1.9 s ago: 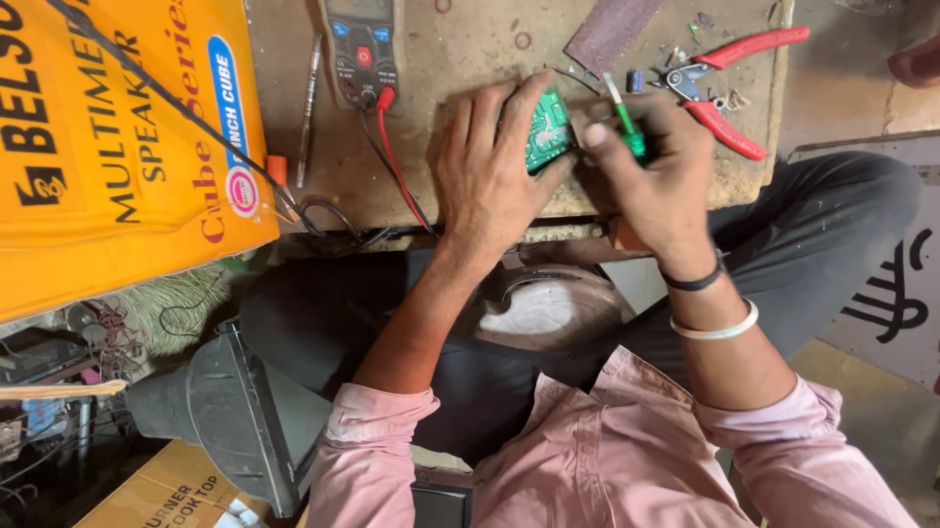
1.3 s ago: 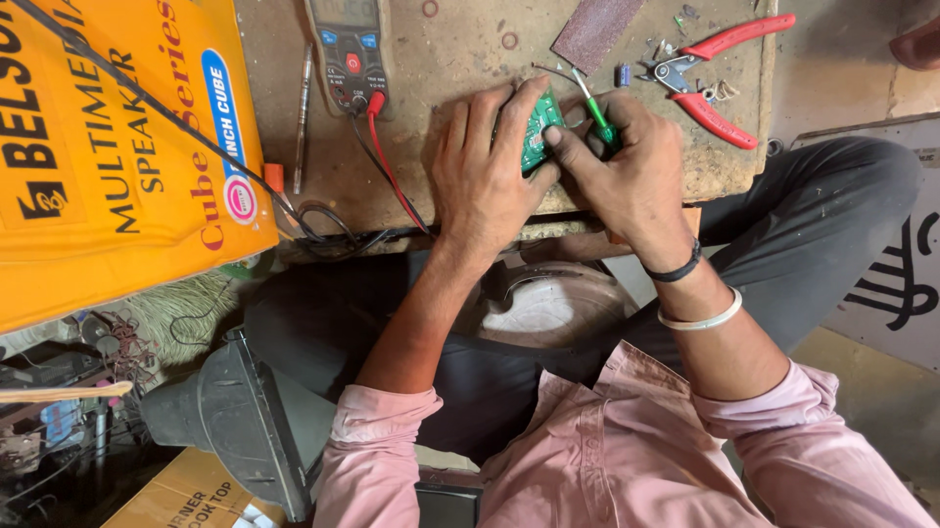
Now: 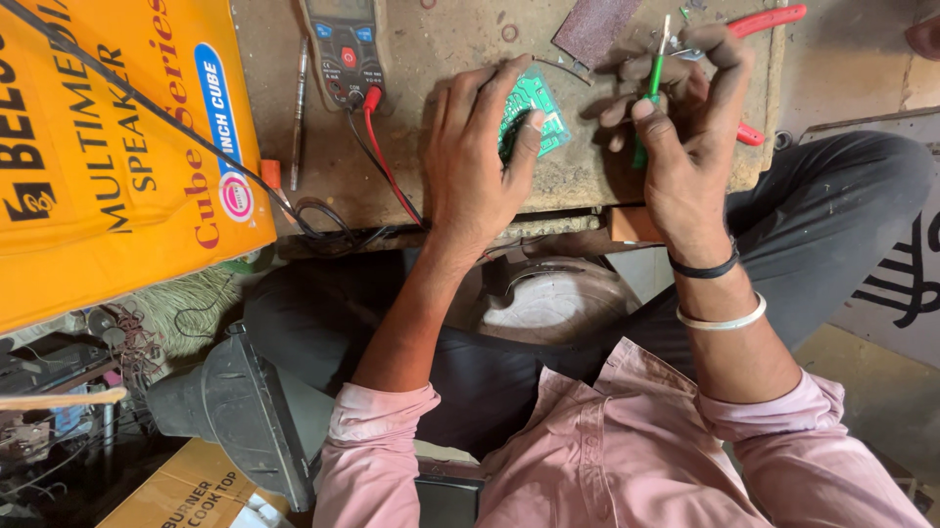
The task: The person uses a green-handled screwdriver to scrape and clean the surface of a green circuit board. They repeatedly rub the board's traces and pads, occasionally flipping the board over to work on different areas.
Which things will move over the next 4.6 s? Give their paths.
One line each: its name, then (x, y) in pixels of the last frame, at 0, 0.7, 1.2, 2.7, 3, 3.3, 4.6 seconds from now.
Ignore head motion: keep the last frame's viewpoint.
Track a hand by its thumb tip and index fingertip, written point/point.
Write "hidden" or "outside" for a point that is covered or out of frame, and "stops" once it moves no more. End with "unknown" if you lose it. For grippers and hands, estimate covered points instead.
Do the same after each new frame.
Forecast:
green-handled screwdriver: (652, 94) (638, 108) (661, 136) (602, 162) (600, 171) stops
left hand: (543, 116)/(522, 57) (524, 129)/(517, 59) (530, 142)/(525, 65) (548, 175)/(539, 74) (549, 180)/(538, 73) (547, 177)/(540, 72) (551, 172)/(540, 69)
right hand: (646, 110)/(687, 50) (634, 121)/(654, 73) (611, 137)/(608, 123) (563, 159)/(562, 131) (562, 172)/(558, 146) (564, 173)/(559, 149) (564, 164)/(569, 148)

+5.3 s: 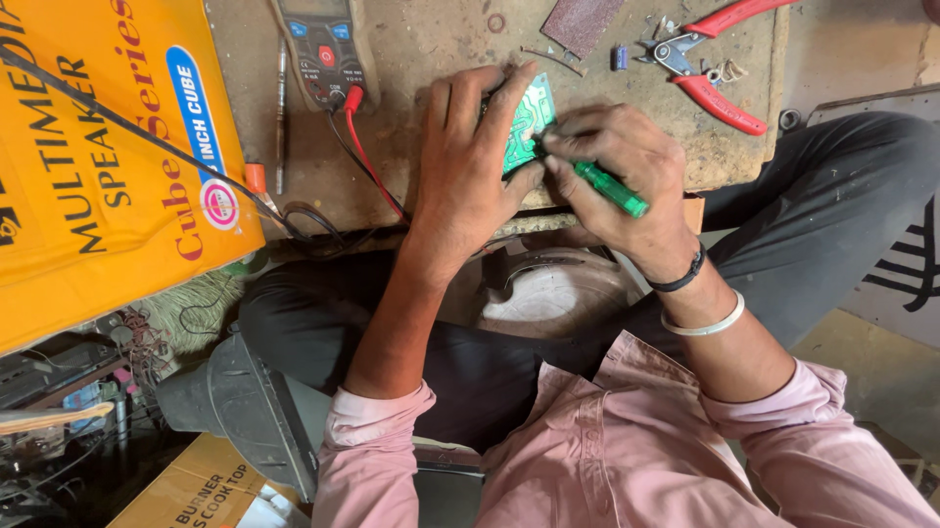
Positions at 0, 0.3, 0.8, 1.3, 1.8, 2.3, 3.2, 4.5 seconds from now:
green circuit board: (524, 125) (526, 124) (528, 125) (527, 126) (527, 126) (515, 125) (497, 105) (484, 109)
green-handled screwdriver: (593, 176) (597, 178) (614, 172) (617, 184) (621, 193) (654, 167) stops
left hand: (539, 169)/(531, 63) (541, 170)/(533, 62) (550, 169)/(534, 65) (553, 169)/(535, 66) (555, 166)/(534, 66) (549, 153)/(509, 75) (436, 120)/(445, 80) (453, 132)/(467, 130)
right hand: (549, 162)/(555, 147) (552, 165)/(555, 148) (574, 154)/(580, 140) (577, 167)/(582, 152) (580, 180)/(585, 164) (606, 161)/(608, 152) (612, 163)/(618, 144) (608, 165)/(617, 145)

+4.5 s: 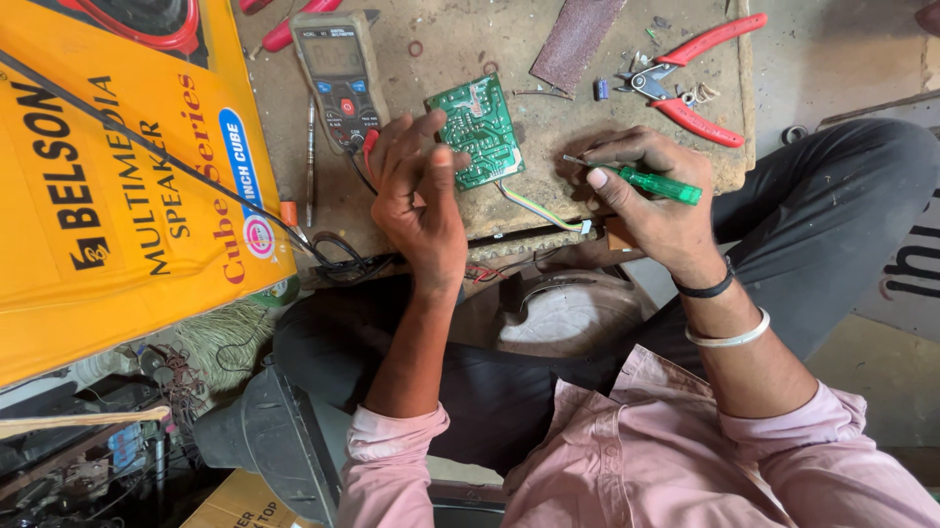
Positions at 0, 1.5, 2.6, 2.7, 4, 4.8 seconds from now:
green circuit board: (474, 133) (483, 127) (514, 179) (515, 165) (517, 147) (514, 145)
green-handled screwdriver: (634, 177) (634, 183) (655, 162) (658, 159) (577, 181) (573, 175)
left hand: (448, 154)/(461, 153) (461, 156)/(421, 115) (499, 163)/(489, 153) (488, 156)/(483, 143) (490, 162)/(485, 136) (486, 170)/(486, 130)
right hand: (588, 175)/(595, 158) (593, 176)/(592, 165) (629, 161)/(608, 149) (639, 159)/(612, 145) (549, 178)/(543, 158) (542, 173)/(536, 156)

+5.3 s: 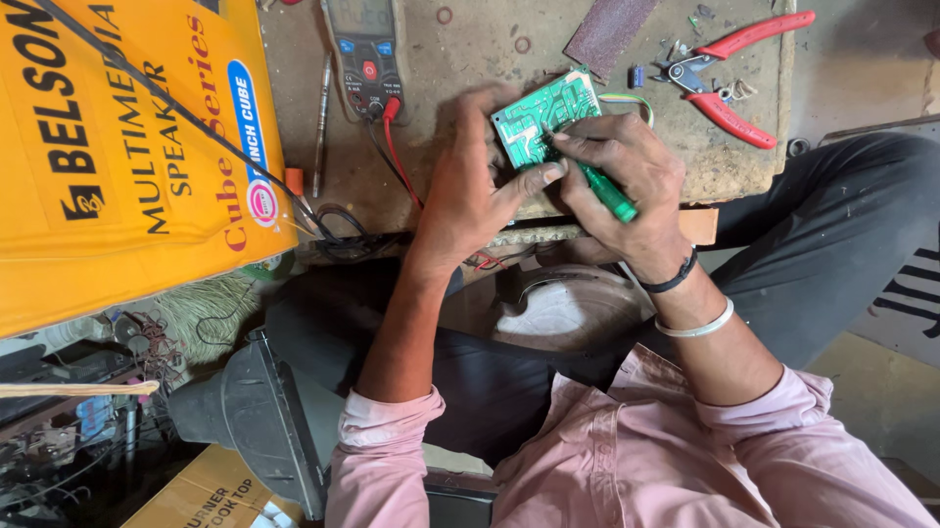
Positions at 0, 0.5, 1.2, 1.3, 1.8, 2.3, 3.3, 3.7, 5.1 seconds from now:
green circuit board: (546, 122) (567, 115) (552, 110) stops
green-handled screwdriver: (592, 176) (611, 172) (591, 182) (594, 185) (586, 184) (587, 182) (583, 178) (586, 183) (596, 186)
left hand: (556, 165)/(507, 90) (563, 174)/(537, 86) (556, 167)/(510, 107) stops

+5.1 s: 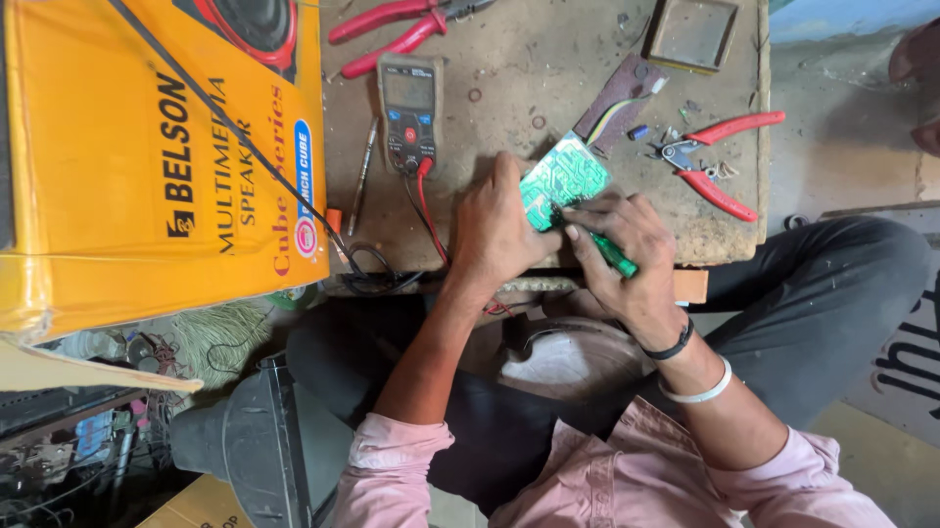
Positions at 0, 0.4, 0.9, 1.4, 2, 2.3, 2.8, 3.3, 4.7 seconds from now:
left hand: (559, 225)/(527, 167) (566, 222)/(524, 170) (566, 224)/(523, 168) (566, 221)/(529, 166) (561, 221)/(527, 169) (562, 219)/(527, 170) (559, 223)/(529, 168) (572, 222)/(524, 164) (546, 219)/(541, 154)
right hand: (566, 226)/(564, 210) (568, 226)/(569, 210) (574, 226)/(572, 209) (567, 223)/(566, 206) (565, 223)/(566, 207) (564, 223)/(565, 206) (562, 222)/(565, 205) (575, 218)/(602, 204) (561, 235)/(555, 215)

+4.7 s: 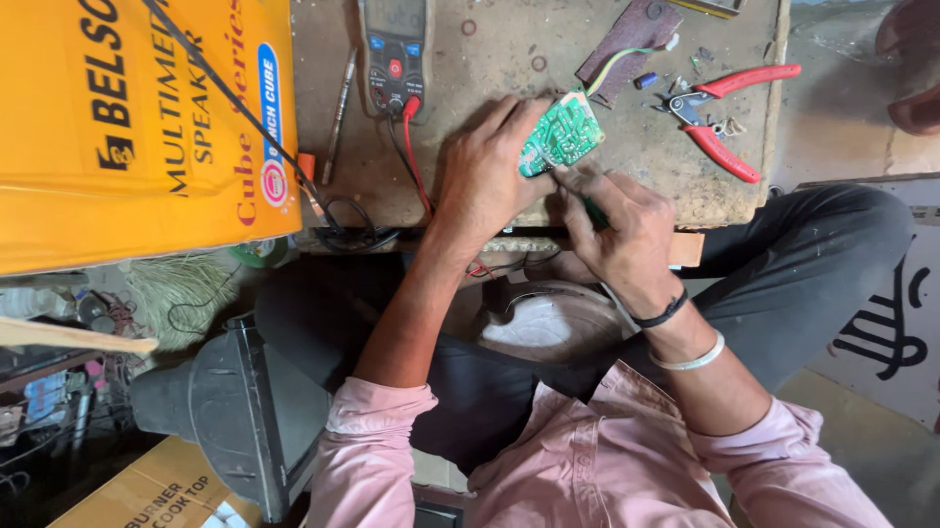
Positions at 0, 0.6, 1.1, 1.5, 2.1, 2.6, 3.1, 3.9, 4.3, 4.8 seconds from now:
left hand: (548, 177)/(548, 101) (545, 174)/(541, 101) (547, 176)/(534, 111) (544, 167)/(531, 121) (542, 167)/(526, 125) (538, 158)/(526, 127) (542, 158)/(524, 127) (540, 159)/(525, 123) (535, 157)/(523, 126) (540, 162)/(526, 131)
right hand: (565, 194)/(561, 172) (564, 191)/(561, 169) (568, 186)/(564, 165) (562, 183)/(558, 165) (558, 186)/(554, 166) (554, 189)/(546, 159) (555, 190)/(547, 161) (556, 183)/(548, 150) (556, 187)/(547, 159) (559, 189)/(548, 159)

